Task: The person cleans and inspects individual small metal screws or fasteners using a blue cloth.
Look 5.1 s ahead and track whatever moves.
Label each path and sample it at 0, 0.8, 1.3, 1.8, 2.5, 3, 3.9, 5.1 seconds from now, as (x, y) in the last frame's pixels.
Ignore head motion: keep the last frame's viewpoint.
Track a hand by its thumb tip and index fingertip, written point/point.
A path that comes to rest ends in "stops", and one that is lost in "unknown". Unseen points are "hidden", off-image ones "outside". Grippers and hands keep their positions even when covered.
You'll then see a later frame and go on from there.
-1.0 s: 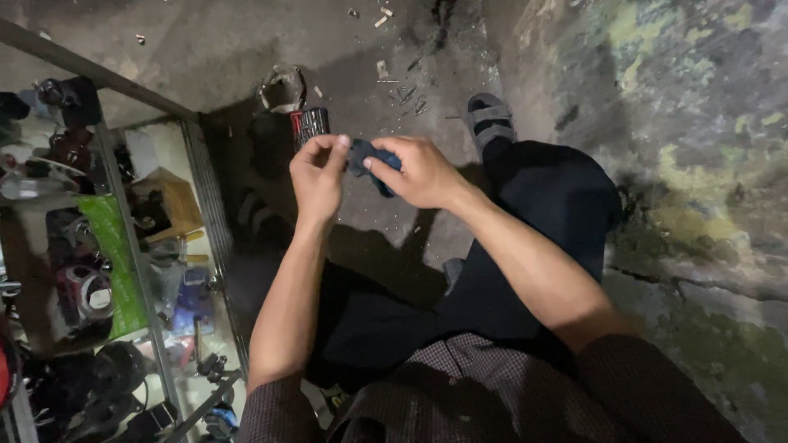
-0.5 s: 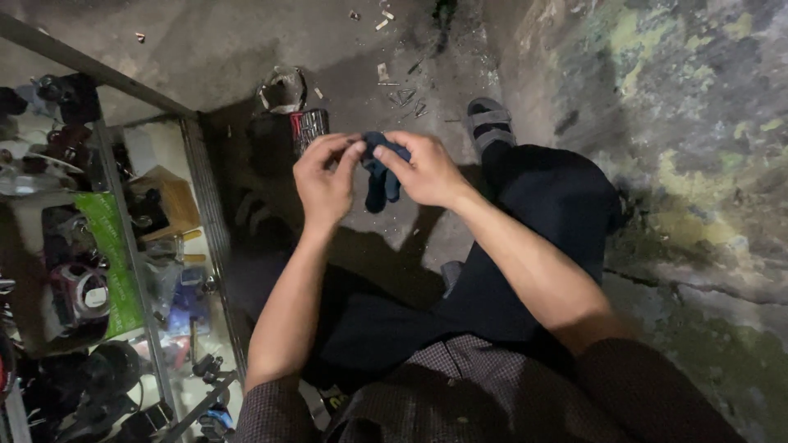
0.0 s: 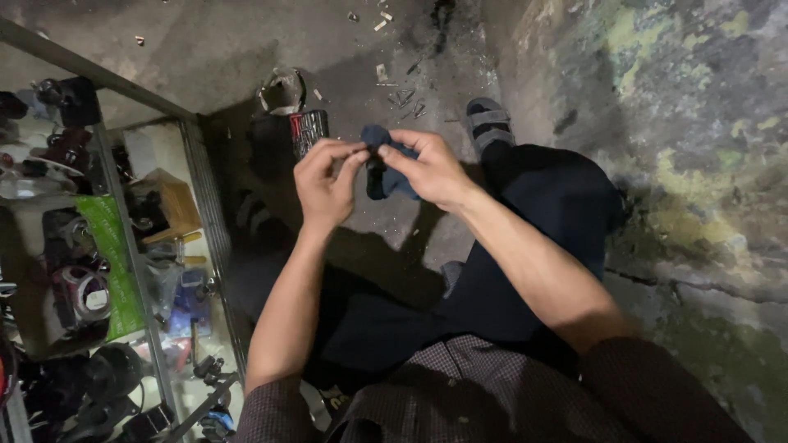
blue cloth: (384, 162) (371, 168) (385, 182) (390, 159) (407, 155) (385, 197) (381, 149) (479, 109)
left hand: (362, 152)/(357, 149) (336, 138)/(341, 143) (367, 158)/(360, 156) (369, 161)/(377, 135) (356, 170)/(354, 143) (360, 170)/(353, 139) (355, 148)/(357, 145) (268, 164)/(266, 160)
right hand: (382, 153)/(372, 144) (372, 171)/(371, 159) (376, 176)/(371, 162) (386, 147)/(382, 137) (406, 132)/(397, 127) (375, 181)/(375, 182) (372, 162)/(378, 151) (493, 78)/(485, 76)

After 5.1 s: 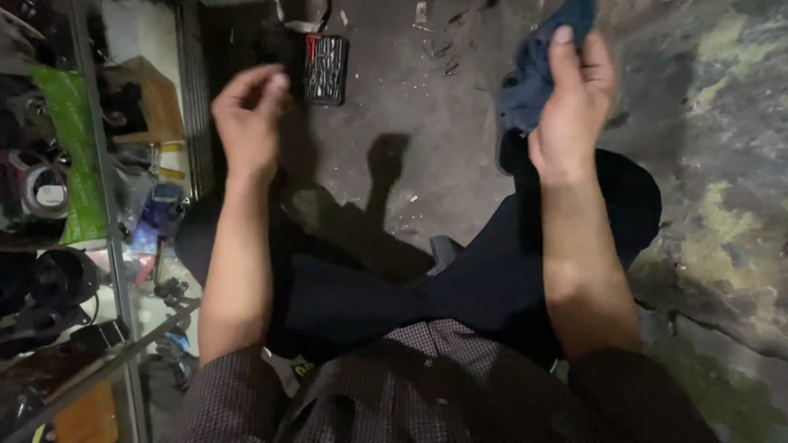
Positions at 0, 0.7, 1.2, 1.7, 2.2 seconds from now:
blue cloth: (537, 74) (416, 125) (409, 127) (440, 103) (495, 82)
small thin metal screw: hidden hidden (366, 92) (334, 108) (318, 116)
left hand: (281, 83)/(280, 78) (389, 134)/(390, 126) (371, 102)/(372, 97) (307, 55)/(305, 48) (321, 120)/(315, 123)
right hand: (565, 40)/(555, 35) (420, 118)/(411, 106) (414, 103)/(401, 96) (464, 72)/(460, 70) (523, 64)/(510, 59)

